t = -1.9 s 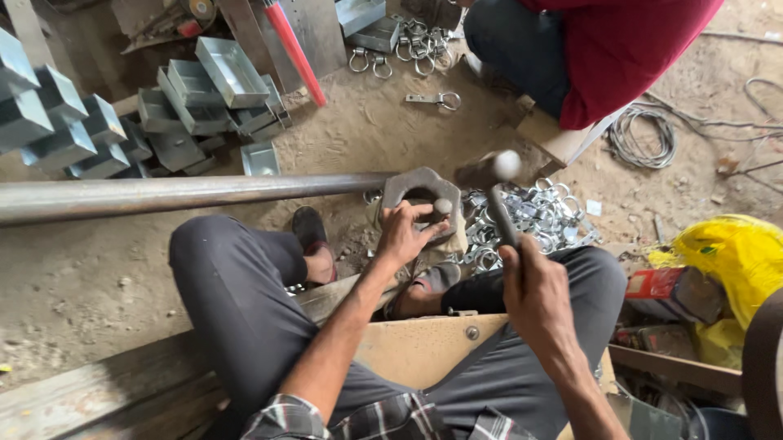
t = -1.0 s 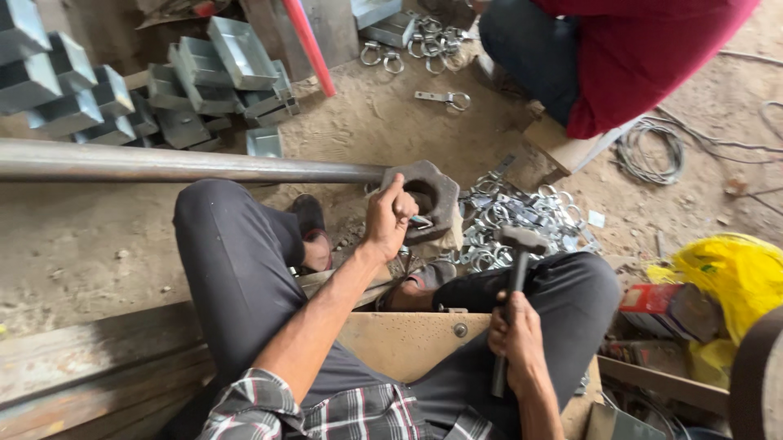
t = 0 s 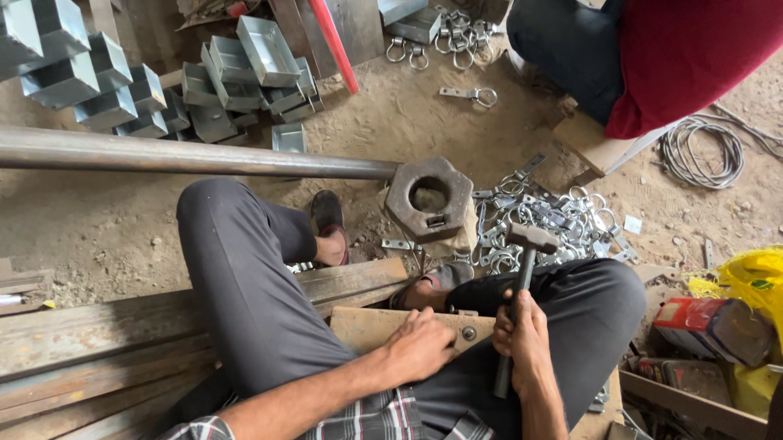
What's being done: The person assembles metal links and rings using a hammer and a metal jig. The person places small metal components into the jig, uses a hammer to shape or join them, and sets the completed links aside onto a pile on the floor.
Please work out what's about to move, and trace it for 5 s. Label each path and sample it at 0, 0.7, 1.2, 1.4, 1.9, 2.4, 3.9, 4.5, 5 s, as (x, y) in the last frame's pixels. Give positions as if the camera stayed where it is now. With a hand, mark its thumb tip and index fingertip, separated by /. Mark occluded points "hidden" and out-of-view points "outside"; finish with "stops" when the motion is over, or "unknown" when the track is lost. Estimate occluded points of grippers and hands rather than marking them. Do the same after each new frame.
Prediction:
steel hammer: (521, 281) (518, 279) (516, 274) (510, 270) (465, 221) (468, 224) (508, 205) (446, 225) (429, 200)
steel punch: (421, 295) (410, 355) stops
small folded metal clip: (436, 221) (433, 214) (430, 205) (431, 203) (441, 214) (441, 215) (435, 211) (417, 198) (443, 221)
left hand: (453, 356)/(442, 347) (435, 203)/(436, 191) (435, 214)/(434, 201) (439, 216)/(435, 193) (447, 229)/(416, 169) (446, 236)/(403, 166) (448, 231)/(432, 194) (412, 208)/(416, 196) (433, 226)/(439, 214)
right hand: (523, 292)/(502, 298) (519, 287)/(498, 294) (516, 285)/(497, 293) (507, 283)/(490, 292) (471, 245)/(480, 254) (473, 247)/(479, 257) (503, 236)/(507, 246) (454, 245)/(465, 230) (427, 228)/(433, 212)

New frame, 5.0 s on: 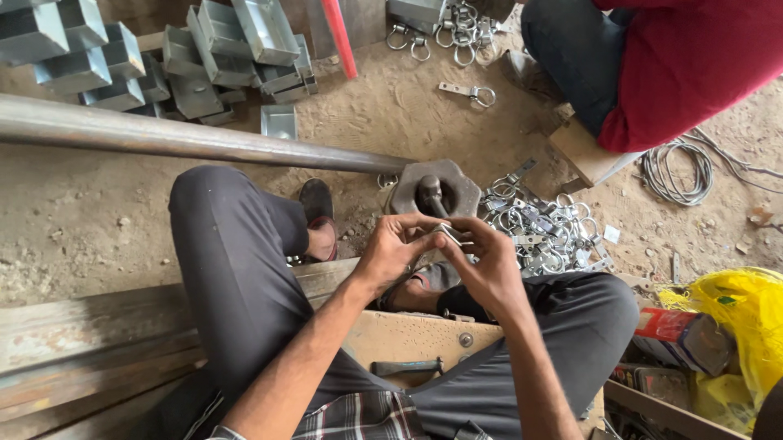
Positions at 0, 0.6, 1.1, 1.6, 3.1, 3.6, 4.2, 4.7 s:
steel hammer: (438, 210) (438, 210) (453, 225) (447, 227) (443, 230) (497, 250) (490, 244) (464, 228)
small folded metal clip: (450, 233) (439, 228) (410, 209) (414, 209) (411, 214) (438, 209) (434, 214) (433, 217)
left hand: (441, 240)/(446, 226) (435, 231)/(438, 223) (403, 214)/(403, 218) (410, 213)/(411, 222) (405, 220)/(405, 222) (438, 212)/(430, 203) (442, 222)/(434, 212) (442, 227)/(431, 219)
right hand: (436, 242)/(441, 223) (435, 240)/(441, 221) (454, 257)/(461, 225) (450, 268)/(453, 227) (450, 269)/(450, 233) (494, 289)/(507, 254) (488, 285)/(501, 245) (471, 273)/(472, 228)

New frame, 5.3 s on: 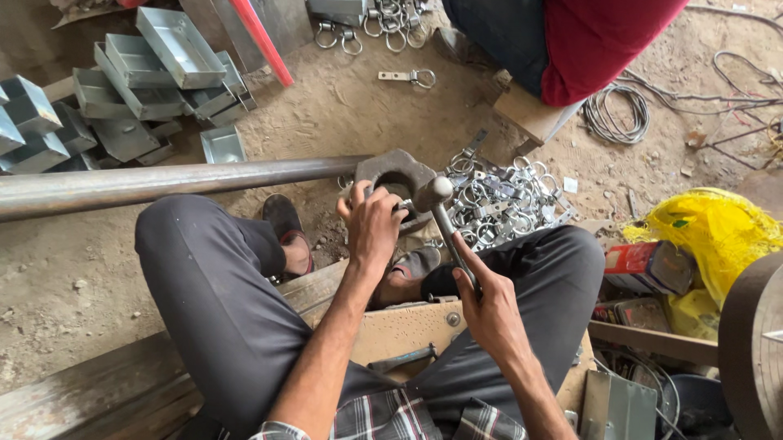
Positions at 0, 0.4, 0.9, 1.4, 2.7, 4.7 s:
steel hammer: (448, 232) (453, 218) (447, 221) (446, 224) (473, 244) (436, 270)
small folded metal clip: (405, 205) (414, 213) (419, 212) (418, 213) (428, 220) (405, 78)
left hand: (407, 213)/(400, 204) (427, 229)/(405, 205) (425, 232)/(406, 211) (425, 234)/(383, 185) (436, 233)/(428, 226) (396, 120)/(393, 110)
right hand: (456, 271)/(458, 229) (460, 263)/(461, 221) (458, 261)/(455, 222) (455, 264)/(451, 224) (408, 269)/(411, 237) (450, 311)/(453, 278)

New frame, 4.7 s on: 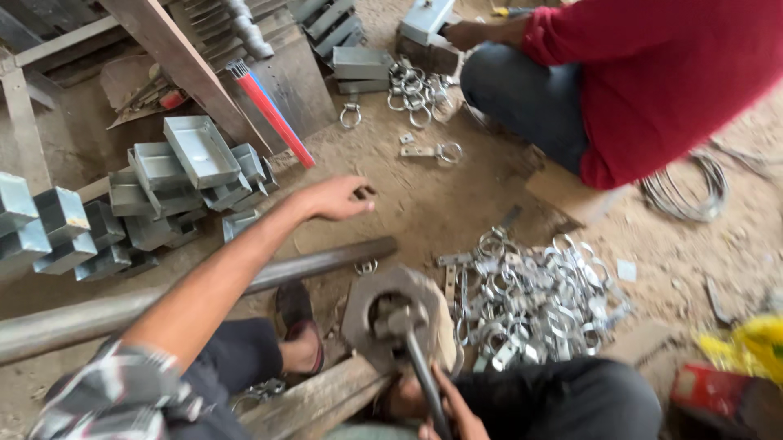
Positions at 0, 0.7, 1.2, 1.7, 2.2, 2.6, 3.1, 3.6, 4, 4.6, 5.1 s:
steel hammer: (420, 367) (448, 381) (441, 372) (304, 398) (311, 388) outside (515, 417) (505, 413) (503, 413) stops
steel punch: outside outside outside outside outside outside outside (393, 409) (386, 293) (402, 297) (406, 298)
small folded metal clip: hidden hidden outside outside (383, 369) (386, 370) (386, 370) (386, 370) (386, 370) hidden hidden
left hand: (373, 204)/(374, 191) (412, 398)/(438, 334) (453, 405)/(449, 395) (347, 388)/(341, 398) (335, 382)/(326, 418) outside outside outside/(388, 424) (391, 324)/(382, 299) (404, 334)/(396, 305) (406, 338)/(399, 308)
right hand: (428, 425)/(438, 378) outside outside outside (398, 354)/(403, 339) (406, 431)/(407, 416) (516, 373)/(501, 383) (515, 367)/(501, 380) (513, 367)/(498, 377) stops

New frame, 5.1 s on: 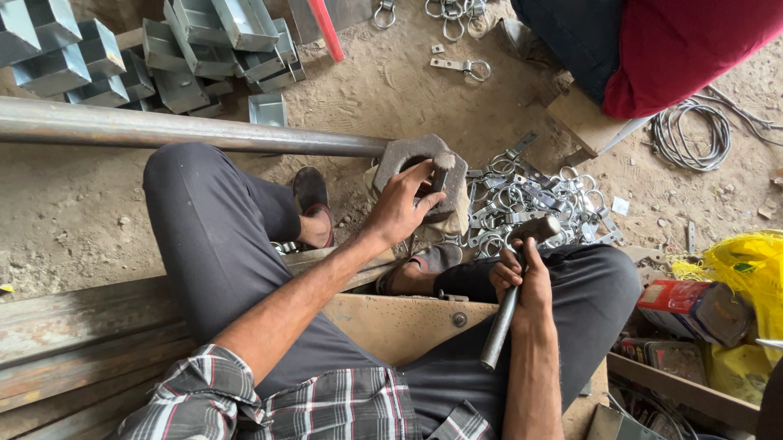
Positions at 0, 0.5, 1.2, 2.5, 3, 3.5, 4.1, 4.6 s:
steel hammer: (515, 277) (517, 276) (499, 274) (550, 236) (545, 208) (513, 224) (506, 210) (474, 235)
steel punch: (440, 176) (434, 179) (438, 184) (445, 201) (447, 201) (439, 182) (440, 186) (435, 197)
left hand: (446, 196)/(444, 168) (440, 199)/(438, 172) (450, 197)/(441, 181) (456, 213)/(444, 192) (457, 216)/(445, 195) (450, 206)/(437, 188) stops
right hand: (534, 238)/(518, 245) (547, 236)/(519, 244) (514, 236)/(489, 246) (537, 220)/(536, 212) (542, 197)/(531, 219) (503, 217)/(501, 230) (489, 210)/(494, 216) (463, 240)/(478, 249)

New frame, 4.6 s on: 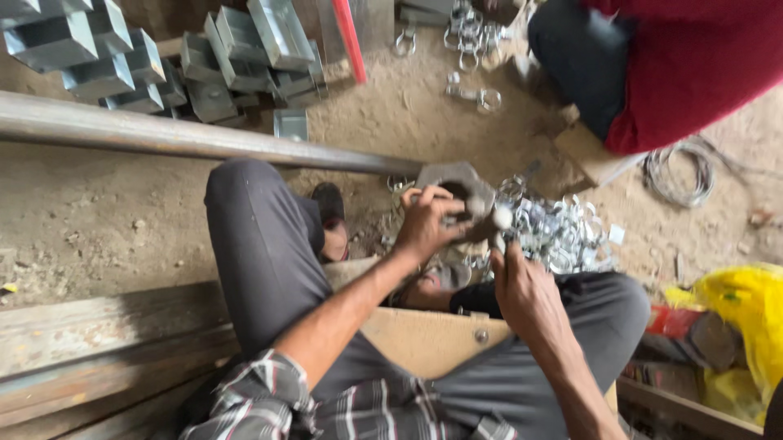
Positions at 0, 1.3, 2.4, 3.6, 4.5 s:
steel hammer: (504, 251) (519, 297) (513, 294) (519, 281) (521, 204)
steel punch: (465, 213) (437, 206) (415, 343) stops
left hand: (478, 226)/(468, 207) (416, 160)/(415, 194) (463, 236)/(454, 209) (465, 230)/(459, 206) (464, 237)/(452, 210)
right hand: (494, 255)/(506, 264) (536, 263)/(517, 274) (528, 258)/(510, 270) (527, 248)/(509, 263) (505, 199)/(506, 206)

